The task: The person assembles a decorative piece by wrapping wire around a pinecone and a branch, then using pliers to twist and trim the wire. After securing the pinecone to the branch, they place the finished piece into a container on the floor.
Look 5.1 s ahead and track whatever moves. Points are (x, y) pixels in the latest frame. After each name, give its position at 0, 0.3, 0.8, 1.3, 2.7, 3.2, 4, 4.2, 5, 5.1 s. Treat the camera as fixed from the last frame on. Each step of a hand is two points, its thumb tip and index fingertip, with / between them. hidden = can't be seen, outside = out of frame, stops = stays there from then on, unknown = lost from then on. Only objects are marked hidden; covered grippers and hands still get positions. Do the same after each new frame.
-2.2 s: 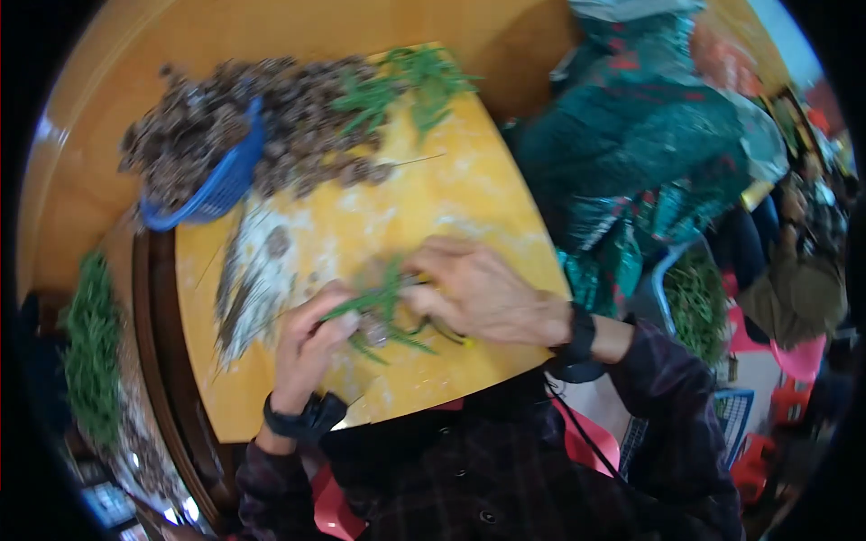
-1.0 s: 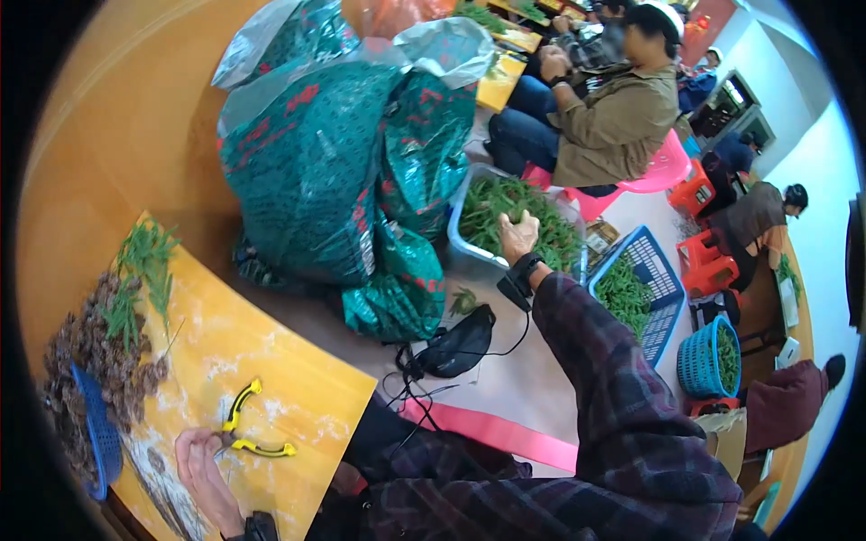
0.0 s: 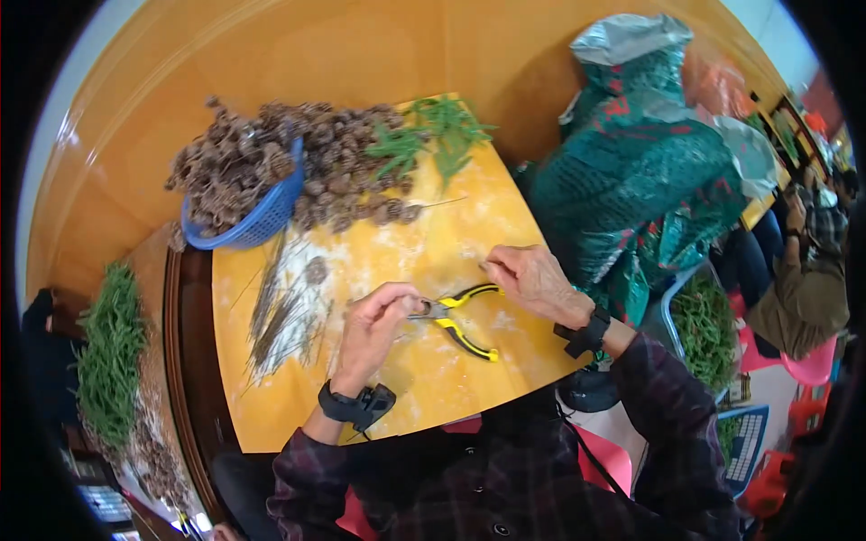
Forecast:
green fir sprig: (444, 119) (444, 119) (444, 119) (444, 119) (432, 127) (386, 142) (332, 229) (346, 198) (387, 187) (387, 187)
green fir sprig: (396, 146) (396, 146) (404, 144) (396, 196) (396, 196) (396, 196) (396, 196) (396, 196) hidden hidden
green fir sprig: hidden hidden hidden hidden (442, 124) (401, 143) (386, 140) stops
left hand: (404, 301)/(414, 300) (385, 258)/(391, 253) (396, 159)/(395, 145) (426, 132)/(423, 98) (428, 101)/(419, 105) (356, 150)/(349, 149) (305, 213)/(316, 207) (314, 191)/(324, 188) (282, 298)/(281, 299) (294, 311)/(294, 310)

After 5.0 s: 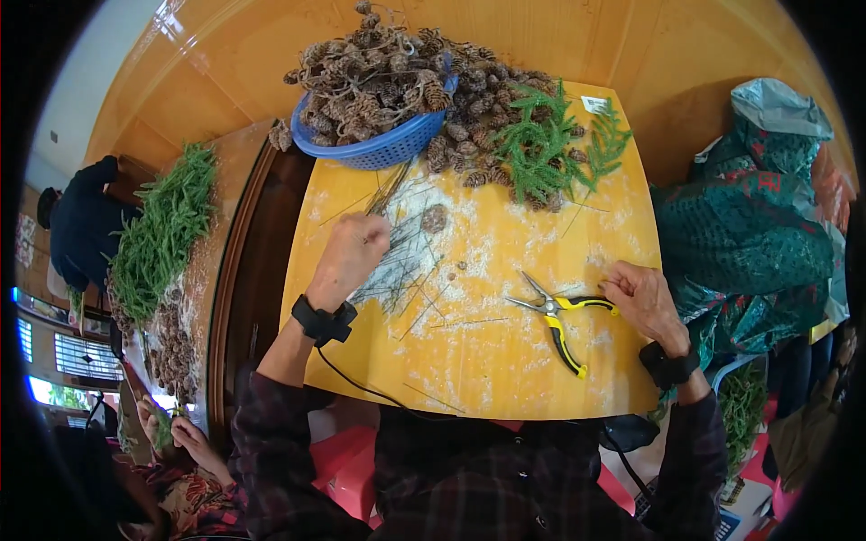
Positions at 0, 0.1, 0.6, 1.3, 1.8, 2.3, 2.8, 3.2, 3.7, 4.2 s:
thin wire: hidden hidden (391, 246) (432, 247) (531, 270) (583, 243) (578, 245) (575, 247) (572, 245) (576, 252)
left hand: (379, 234)/(378, 235) (386, 252)/(386, 250) (385, 239)/(387, 236) (426, 218)/(429, 230) (515, 232)/(523, 237) (519, 200)/(514, 195) (503, 154)/(493, 162) (517, 160)/(490, 175) (481, 166)/(484, 164) (458, 173)/(461, 176)
right hand: (608, 287)/(620, 289) (606, 286)/(619, 288) (607, 286)/(620, 290) (578, 284)/(583, 285) (546, 277)/(534, 277) (586, 261)/(570, 265) (580, 264)/(565, 271) stops

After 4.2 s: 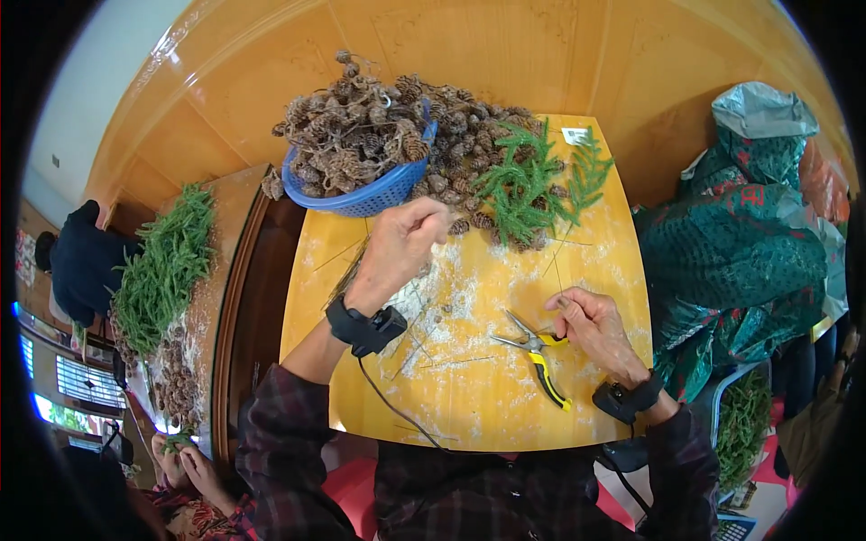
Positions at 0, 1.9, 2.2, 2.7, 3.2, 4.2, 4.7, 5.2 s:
tangled bunch of pinecones: (352, 118) (381, 85) (413, 87) (429, 92) (414, 96) (417, 91) (401, 93) (401, 93)
left hand: (439, 220)/(443, 222) (362, 30)/(349, 28) (401, 22)/(392, 19) (441, 56)/(424, 17) (386, 137)/(402, 79) (413, 91)/(417, 70) (434, 204)/(440, 178) (437, 199)/(443, 188)

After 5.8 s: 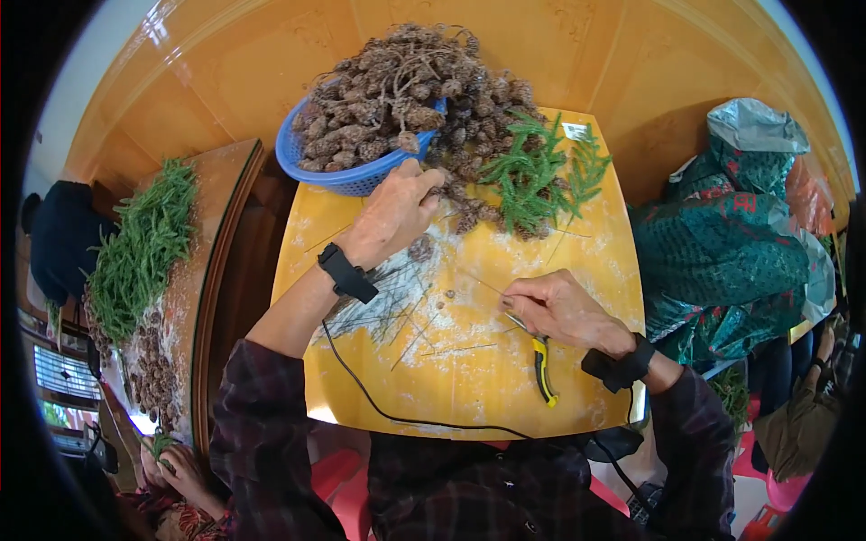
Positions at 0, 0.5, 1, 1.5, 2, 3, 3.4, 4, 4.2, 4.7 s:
green fir sprig: (525, 185) (525, 185) (525, 185) (525, 185) (525, 185) (525, 185) (525, 185) (525, 185) (535, 184) (506, 280)
thin wire: (487, 285) (409, 261) (492, 286) (491, 289) (505, 278) (515, 300) (521, 290) (553, 270) (559, 271) (543, 285)
small brown pinecone: hidden hidden hidden (442, 180) (441, 238) (518, 315) (522, 311) (541, 300) (549, 303) (538, 309)
left hand: (432, 200)/(438, 187) (411, 192)/(416, 181) (430, 184)/(435, 177) (433, 187)/(431, 183) (445, 222)/(448, 226) (507, 300)/(509, 298) (511, 285)/(507, 288) (524, 196)/(519, 188) (520, 186)/(515, 180) (516, 256)/(515, 274)
right hand: (514, 298)/(507, 304) (421, 277)/(421, 272) (504, 292)/(499, 284) (504, 295)/(500, 289) (516, 289)/(512, 276) (518, 310)/(517, 309) (530, 291)/(521, 303) (554, 277)/(541, 288) (558, 281)/(547, 289) (546, 288)/(535, 290)

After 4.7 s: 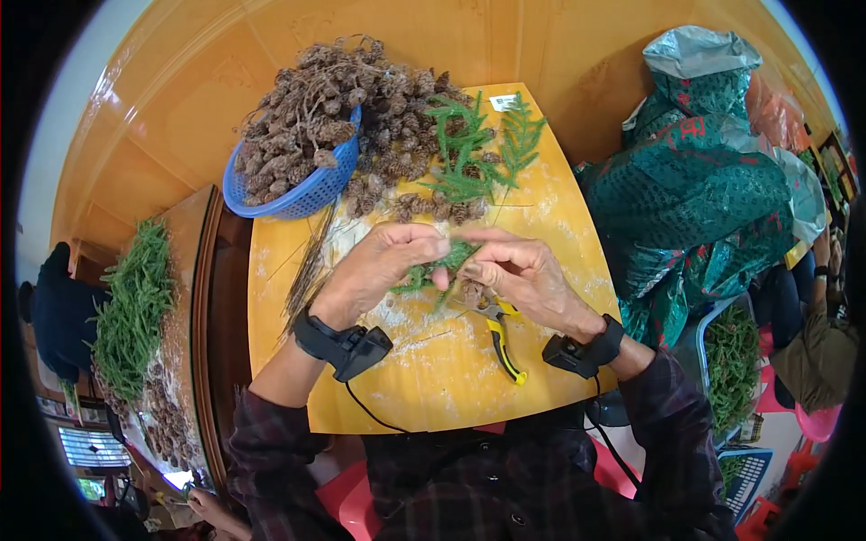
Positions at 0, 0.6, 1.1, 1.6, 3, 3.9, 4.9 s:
green fir sprig: (440, 266) (448, 257) (453, 257) (462, 259) (458, 326) (468, 324) (472, 340)
thin wire: (474, 264) (494, 252) (480, 268) (474, 270) (470, 295) (474, 298) (467, 317)
small brown pinecone: (474, 289) (492, 277) (483, 290) (478, 291) (473, 330) (479, 329) (473, 346)
left hand: (439, 240)/(446, 259) (430, 260)/(460, 259) (436, 270)/(440, 266) (449, 275)/(452, 269) (466, 311)/(475, 315) (468, 325)/(468, 320) (469, 335)/(464, 341)
right hand: (475, 267)/(468, 270) (504, 248)/(488, 255) (489, 272)/(487, 265) (486, 278)/(485, 272) (473, 285)/(478, 279) (484, 295)/(488, 297) (464, 318)/(484, 316)

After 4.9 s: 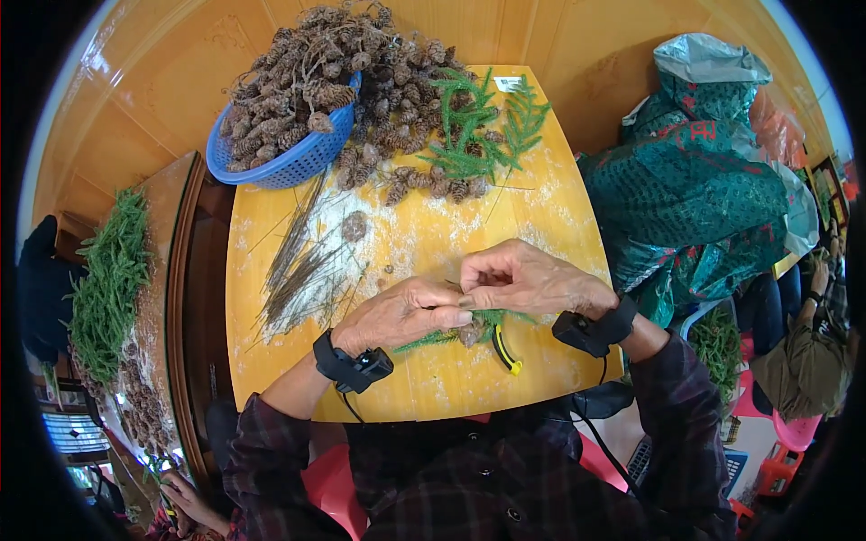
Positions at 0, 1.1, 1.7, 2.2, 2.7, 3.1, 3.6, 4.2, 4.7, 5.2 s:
green fir sprig: (467, 325) (450, 299) (460, 307) (455, 316) (467, 326) (475, 351) (473, 334) (479, 346) (473, 343) (480, 342)
thin wire: (464, 300) (450, 278) (451, 288) (449, 298) (460, 301) (462, 329) (463, 298) (467, 323) (466, 313) (460, 308)
small brown pinecone: (470, 331) (457, 313) (453, 322) (449, 327) (453, 340) (458, 363) (458, 349) (458, 360) stops
left hand: (466, 319)/(458, 325) (457, 300)/(459, 298) (451, 303)/(453, 303) (451, 310)/(455, 305) (452, 318)/(459, 314) (457, 339)/(466, 338) (460, 329)/(464, 321) (463, 342)/(468, 338) (458, 333)/(463, 333) (463, 339)/(464, 336)
right hand: (463, 301)/(482, 300) (458, 271)/(467, 279) (461, 288)/(459, 288) (462, 308)/(470, 296) (466, 297)/(464, 294) (467, 332)/(468, 310) (463, 288)/(468, 287) (472, 324)/(488, 314) (478, 309)/(474, 295) (468, 330)/(483, 315)

